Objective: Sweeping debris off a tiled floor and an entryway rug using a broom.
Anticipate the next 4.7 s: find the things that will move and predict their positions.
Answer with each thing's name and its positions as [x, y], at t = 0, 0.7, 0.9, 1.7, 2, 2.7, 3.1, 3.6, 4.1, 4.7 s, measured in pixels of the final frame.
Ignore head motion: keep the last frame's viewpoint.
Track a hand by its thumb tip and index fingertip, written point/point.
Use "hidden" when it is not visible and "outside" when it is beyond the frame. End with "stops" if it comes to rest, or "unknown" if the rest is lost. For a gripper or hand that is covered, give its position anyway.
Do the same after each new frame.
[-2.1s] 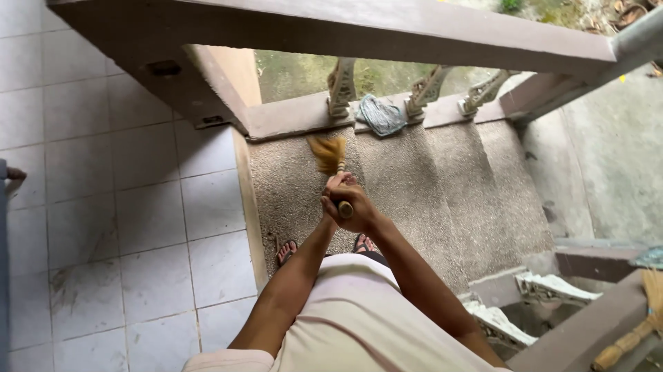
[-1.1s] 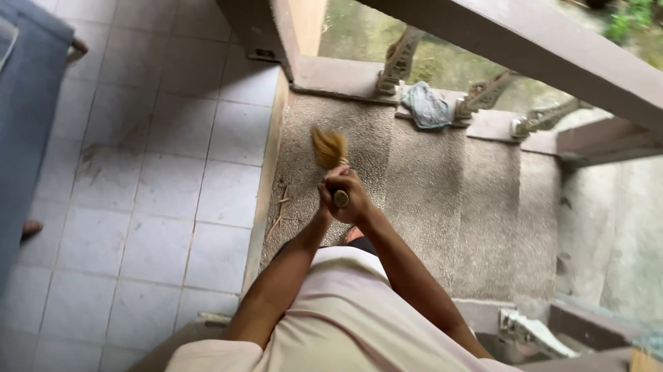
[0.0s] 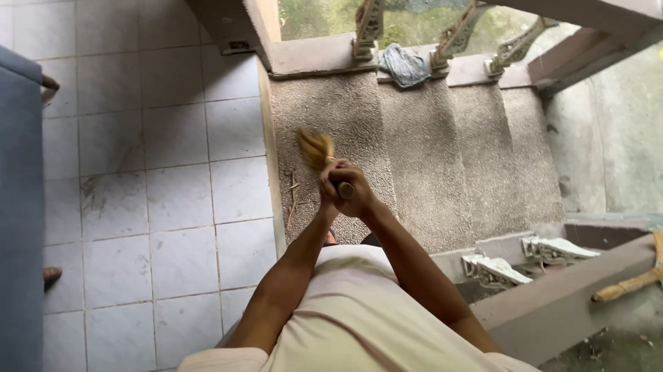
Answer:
straw broom with black-banded wooden handle: [327, 161] [366, 161] [358, 171] [378, 173] [327, 180] [405, 187] [325, 185] [409, 192] [335, 184] [403, 187]
left hand: [341, 167]/[345, 162] [366, 167]/[365, 166] [367, 174]/[365, 173] [375, 181]/[373, 170] [337, 184]/[335, 181] [391, 187]/[387, 178] [337, 190]/[342, 183] [402, 198]/[397, 191] [342, 188]/[338, 186] [386, 191]/[381, 185]
right hand: [323, 182]/[338, 190] [390, 214]/[408, 219] [393, 219]/[409, 222] [352, 232]/[375, 236] [325, 233]/[345, 237] [349, 238]/[369, 243] [338, 233]/[358, 239] [355, 227]/[367, 233] [325, 253]/[344, 256] [354, 218]/[366, 226]

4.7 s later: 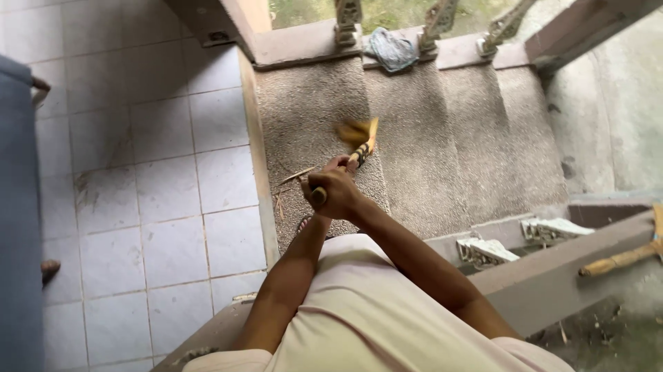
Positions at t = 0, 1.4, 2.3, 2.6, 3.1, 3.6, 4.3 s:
straw broom with black-banded wooden handle: [356, 156] [353, 145] [346, 145] [348, 138] [275, 144] [368, 146] [278, 144]
left hand: [343, 162]/[339, 157] [346, 158]/[343, 151] [352, 166]/[347, 157] [353, 164]/[344, 148] [295, 156]/[290, 150] [351, 156]/[349, 150] [295, 155]/[292, 154]
right hand: [303, 187]/[317, 195] [291, 191]/[297, 192] [309, 187]/[322, 192] [301, 189]/[317, 192] [273, 195]/[288, 197] [313, 186]/[318, 186] [274, 192]/[284, 197]

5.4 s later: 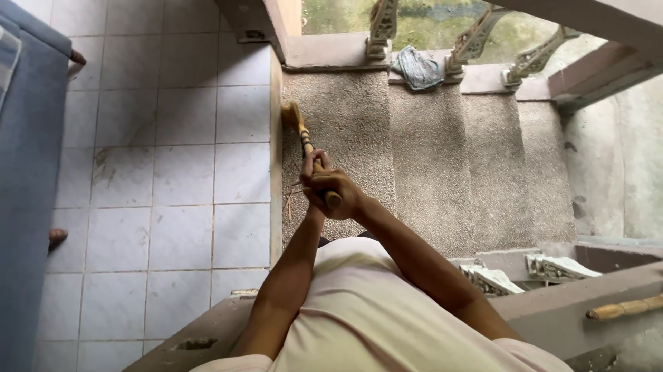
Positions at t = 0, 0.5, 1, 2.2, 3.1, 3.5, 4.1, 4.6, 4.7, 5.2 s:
straw broom with black-banded wooden handle: [307, 144] [398, 151] [305, 134] [304, 137] [365, 138] [286, 142] [376, 149] [297, 143] [293, 148] [379, 154]
left hand: [325, 153]/[322, 152] [391, 165]/[390, 159] [345, 153]/[340, 149] [323, 150]/[317, 147] [364, 146]/[355, 139] [305, 148]/[300, 146] [377, 155]/[369, 149] [312, 152]/[299, 146] [311, 154]/[297, 150] [382, 163]/[371, 155]
right hand: [307, 193]/[321, 195] [345, 191]/[348, 192] [302, 194]/[320, 195] [298, 192]/[309, 192] [315, 175]/[333, 181] [289, 186]/[303, 189] [333, 180]/[348, 188] [288, 196]/[303, 198] [290, 196]/[303, 198] [334, 184]/[349, 192]

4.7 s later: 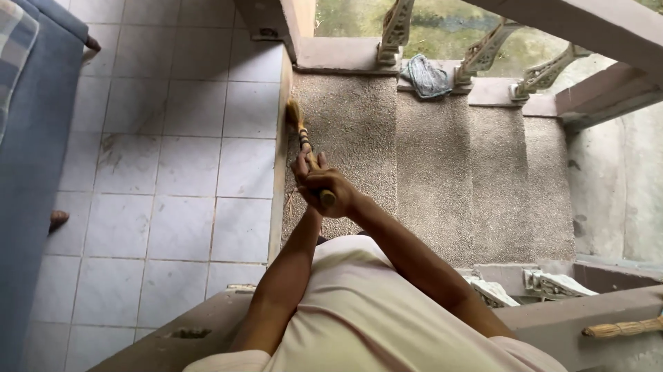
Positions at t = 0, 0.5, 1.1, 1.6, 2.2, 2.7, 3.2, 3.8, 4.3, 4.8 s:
straw broom with black-banded wooden handle: [306, 145] [390, 157] [307, 141] [398, 156] [329, 130] [437, 136] [392, 91] [409, 97] [342, 45] [376, 66]
left hand: [322, 152]/[308, 148] [391, 166]/[381, 158] [329, 150]/[319, 145] [393, 169]/[383, 156] [337, 143]/[329, 138] [425, 149]/[413, 141] [430, 143]/[417, 135] [407, 121]/[398, 111] [344, 73]/[338, 62] [380, 88]/[372, 81]
right hand: [301, 191]/[313, 195] [344, 183]/[359, 192] [308, 190]/[320, 194] [349, 187]/[360, 194] [321, 188]/[338, 190] [407, 174]/[413, 173] [383, 146]/[399, 148] [368, 111]/[380, 116] [305, 76]/[321, 84] [352, 88]/[358, 95]

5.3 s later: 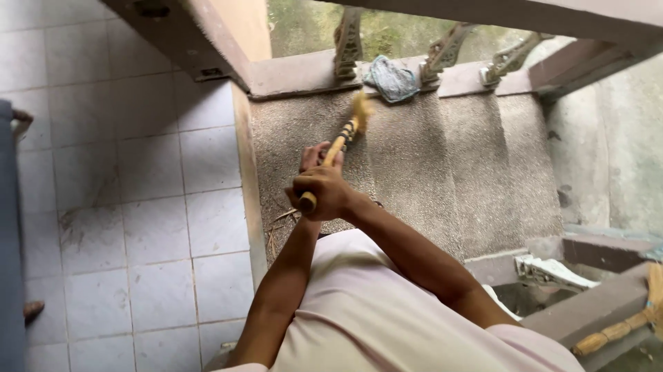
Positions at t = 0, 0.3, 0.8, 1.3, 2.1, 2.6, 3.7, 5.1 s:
straw broom with black-banded wooden handle: [341, 142] [278, 152] [363, 133] [318, 138] [384, 135] [278, 150] [296, 155] [283, 161]
left hand: [341, 154]/[327, 143] [289, 164]/[287, 157] [369, 152]/[357, 144] [318, 154]/[305, 143] [381, 149]/[367, 140] [283, 196]/[288, 194] [291, 177]/[292, 196] [299, 181]/[301, 186]
right hand: [291, 196]/[306, 197] [271, 215]/[287, 216] [326, 178]/[340, 180] [283, 206]/[300, 209] [325, 174]/[339, 180] [271, 209]/[292, 209] [267, 228]/[279, 227] [292, 203]/[306, 207]

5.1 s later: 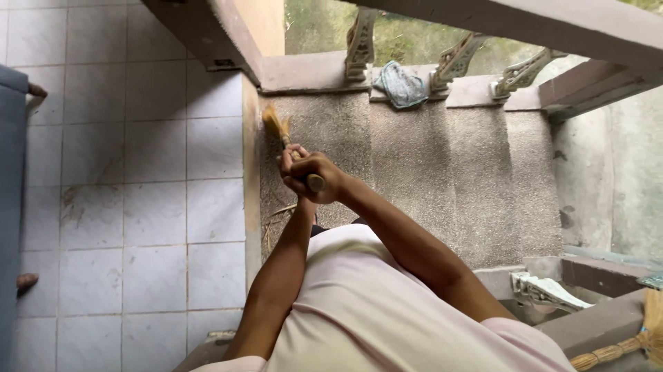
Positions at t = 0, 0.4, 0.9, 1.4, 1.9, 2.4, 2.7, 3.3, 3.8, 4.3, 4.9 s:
straw broom with black-banded wooden handle: [286, 144] [385, 124] [359, 112] [350, 115] [374, 111] [294, 117] [355, 125] [355, 98] [302, 52] outside [250, 13]
left hand: [300, 168]/[302, 173] [334, 155]/[336, 157] [337, 153]/[347, 161] [340, 133]/[335, 131] [365, 124]/[358, 114] [302, 130]/[310, 126] [354, 138]/[354, 133] [360, 110]/[359, 102] [313, 71]/[309, 64] [252, 35]/[249, 30] [281, 47]/[283, 49]
right hand: [291, 182]/[304, 187] [354, 164]/[365, 168] [344, 156]/[365, 160] [340, 145]/[350, 148] [316, 145]/[331, 150] [287, 155]/[298, 160] [319, 156]/[333, 162] [347, 138]/[366, 151] [308, 91]/[319, 104] [217, 19]/[223, 30] outside/[228, 16]

